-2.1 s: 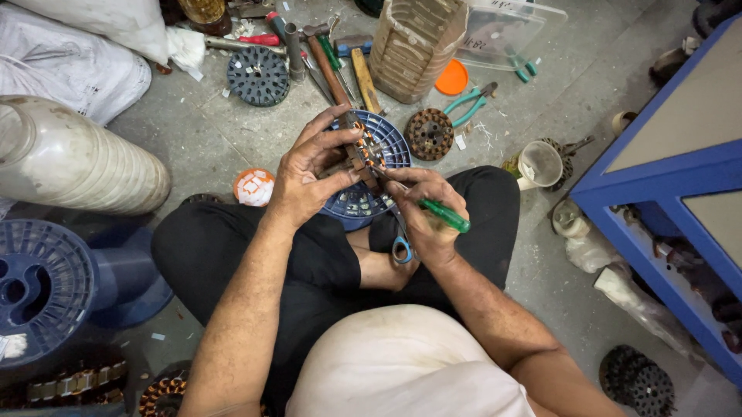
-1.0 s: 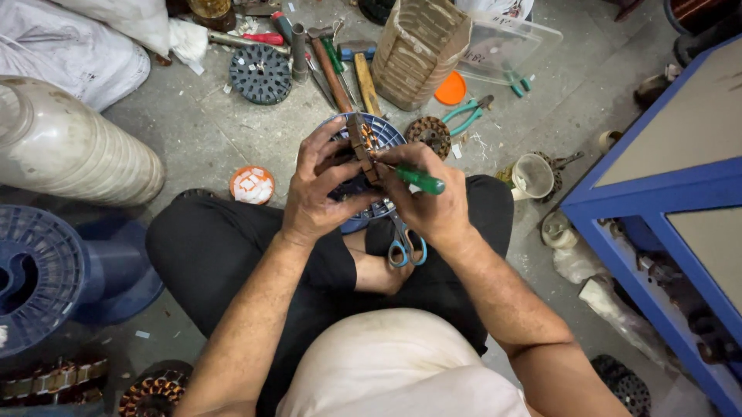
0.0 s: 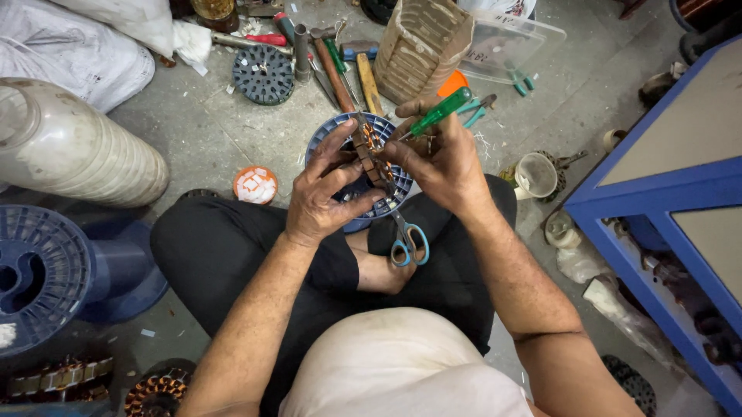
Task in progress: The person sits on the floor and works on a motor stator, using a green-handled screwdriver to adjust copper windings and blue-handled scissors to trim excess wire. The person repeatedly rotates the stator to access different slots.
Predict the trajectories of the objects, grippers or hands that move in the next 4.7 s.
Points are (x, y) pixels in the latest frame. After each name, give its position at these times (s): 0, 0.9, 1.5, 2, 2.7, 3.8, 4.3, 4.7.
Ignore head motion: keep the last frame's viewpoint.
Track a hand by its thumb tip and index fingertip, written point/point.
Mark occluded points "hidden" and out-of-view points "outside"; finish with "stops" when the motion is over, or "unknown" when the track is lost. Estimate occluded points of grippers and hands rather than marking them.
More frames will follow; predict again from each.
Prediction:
green-handled screwdriver: (431, 117) (420, 123) (422, 142) (424, 155) stops
blue-handled scissors: (405, 233) (405, 233) (405, 233) (405, 233) (404, 220) (473, 218) (465, 224) (474, 202)
left hand: (384, 196)/(364, 171) (382, 192)/(365, 166) (261, 172)/(258, 164) (265, 162)/(264, 159) (276, 156)/(267, 149) (414, 246)/(425, 217) (410, 246)/(409, 240) (415, 235)/(415, 222)
right hand: (390, 148)/(407, 110) (383, 149)/(401, 124) (414, 175)/(417, 169) (410, 199)/(419, 191) (403, 243)/(406, 212) (421, 250)/(439, 202) (418, 251)/(436, 205) (422, 238)/(440, 188)

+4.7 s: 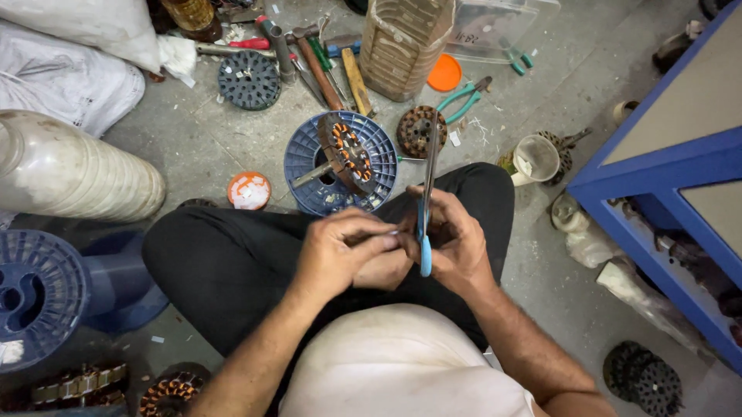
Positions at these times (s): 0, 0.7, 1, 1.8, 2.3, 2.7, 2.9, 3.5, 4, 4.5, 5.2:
blue-handled scissors: (425, 211) (399, 244) (399, 244) (407, 229) (397, 222) stops
small white insulation paper piece: (394, 234) (379, 185) (376, 183) (344, 211) (341, 202) (347, 200) (345, 192) (340, 157) hidden hidden hidden
left hand: (391, 240)/(391, 226) (376, 190)/(375, 182) (374, 189)/(371, 183) (340, 215)/(339, 207) (333, 206)/(334, 200) (341, 203)/(343, 195) (341, 198)/(342, 189) (328, 172)/(318, 125) (332, 172)/(321, 127) (332, 175)/(320, 126) (337, 179)/(323, 129)
right hand: (400, 242)/(414, 189) (394, 305)/(396, 220) (388, 303)/(395, 217) (410, 240)/(407, 205) (400, 199)/(396, 184) (358, 211)/(351, 195) (359, 204)/(351, 189) (355, 174)/(346, 156) stops

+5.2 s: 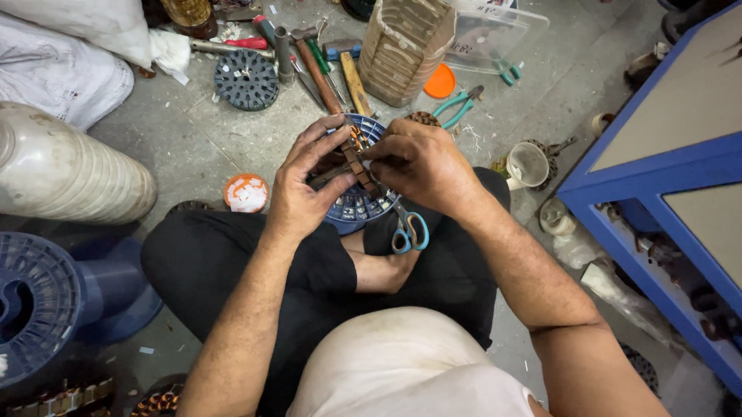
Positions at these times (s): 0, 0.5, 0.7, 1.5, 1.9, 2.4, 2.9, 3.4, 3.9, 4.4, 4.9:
green-handled screwdriver: hidden hidden hidden hidden hidden hidden hidden hidden (414, 139) (449, 179) (423, 186)
left hand: (358, 181)/(349, 131) (357, 179)/(348, 132) (357, 180)/(346, 131) (347, 173)/(344, 164) (347, 170)/(342, 166) (343, 164)/(336, 157) (378, 206)/(336, 101) (381, 205)/(353, 120) (357, 181)/(354, 125) (363, 181)/(358, 127) (361, 182)/(358, 134)
right hand: (376, 173)/(367, 154) (375, 176)/(365, 156) (373, 178)/(368, 160) (373, 167)/(376, 156) (373, 163)/(373, 154) (391, 156)/(395, 132) (406, 171)/(408, 168) (397, 165)/(398, 158) (415, 155)/(419, 143) (410, 182)/(441, 164) (389, 176)/(414, 164)

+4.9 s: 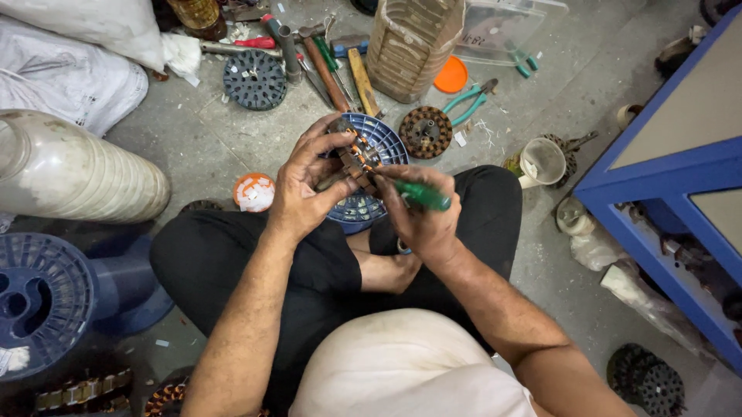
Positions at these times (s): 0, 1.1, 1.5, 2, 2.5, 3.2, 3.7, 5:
green-handled screwdriver: (415, 191) (416, 186) (416, 189) (400, 175) (409, 126) (458, 124) hidden (411, 181)
blue-handled scissors: (403, 243) (403, 243) (403, 243) (403, 243) (403, 243) (403, 243) (403, 243) (409, 218)
left hand: (355, 186)/(349, 139) (352, 187)/(345, 136) (367, 199)/(338, 169) (372, 198)/(350, 179) (371, 197)/(349, 178) (319, 172)/(310, 155) (257, 188)/(252, 179) (260, 182)/(253, 174)
right hand: (382, 181)/(404, 169) (379, 181)/(399, 170) (378, 181)/(395, 162) (371, 173)/(389, 152) (379, 159)/(392, 123) (415, 151)/(436, 121) (403, 180)/(406, 171) (408, 237)/(403, 214)

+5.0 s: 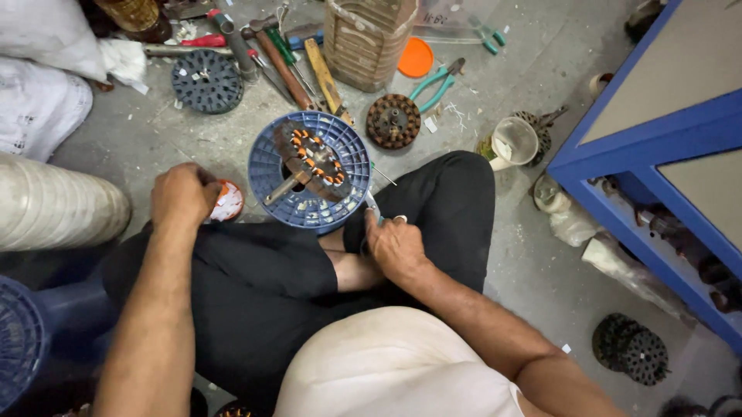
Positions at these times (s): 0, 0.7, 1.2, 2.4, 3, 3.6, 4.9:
blue-handled scissors: (374, 217) (372, 230) (374, 233) (355, 248) stops
small white insulation paper piece: hidden hidden hidden (299, 254) (320, 275) (324, 266) (339, 267)
left hand: (217, 189)/(209, 180) (212, 188)/(198, 179) (217, 193)/(211, 169) (294, 264)/(288, 235) (315, 279)/(308, 274) (319, 273)/(314, 263) (316, 287)/(317, 267)
right hand: (379, 233)/(373, 210) (374, 252)/(371, 214) (375, 255)/(374, 220) (309, 266)/(299, 245) (330, 282)/(325, 270) (333, 272)/(330, 261) (350, 273)/(351, 269)

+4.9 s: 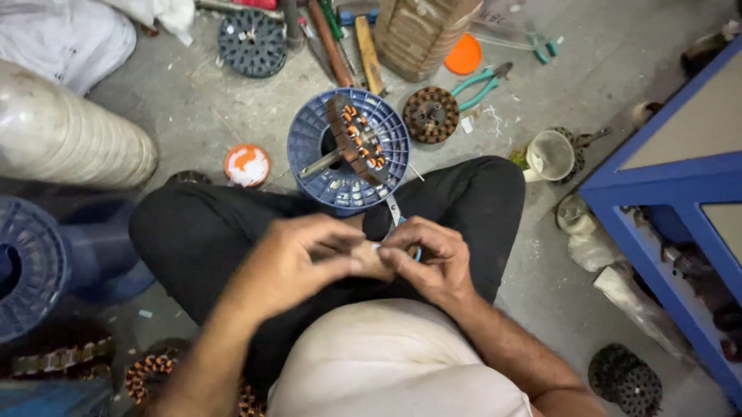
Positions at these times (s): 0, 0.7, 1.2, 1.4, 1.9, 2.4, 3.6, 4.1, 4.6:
blue-handled scissors: (399, 222) (395, 214) (422, 216) (442, 230) (411, 244) (409, 244) (392, 236) stops
small white insulation paper piece: (377, 246) (361, 240) (373, 215) (383, 197) (398, 186) (396, 184) (372, 209) (378, 169) (362, 157)
left hand: (355, 261)/(358, 242) (362, 246)/(361, 231) (369, 222)/(368, 212) (381, 205)/(381, 192) (394, 189)/(395, 181) (392, 189)/(393, 181) (362, 213)/(365, 204) (350, 186)/(337, 151) (346, 171)/(339, 119)
right hand: (386, 253)/(388, 249) (401, 229)/(399, 215) (413, 237)/(421, 197) (429, 277)/(437, 211) (405, 304)/(409, 229) (399, 305)/(409, 230) (404, 225)/(401, 197) (390, 181)/(384, 164) (380, 175)/(368, 152)

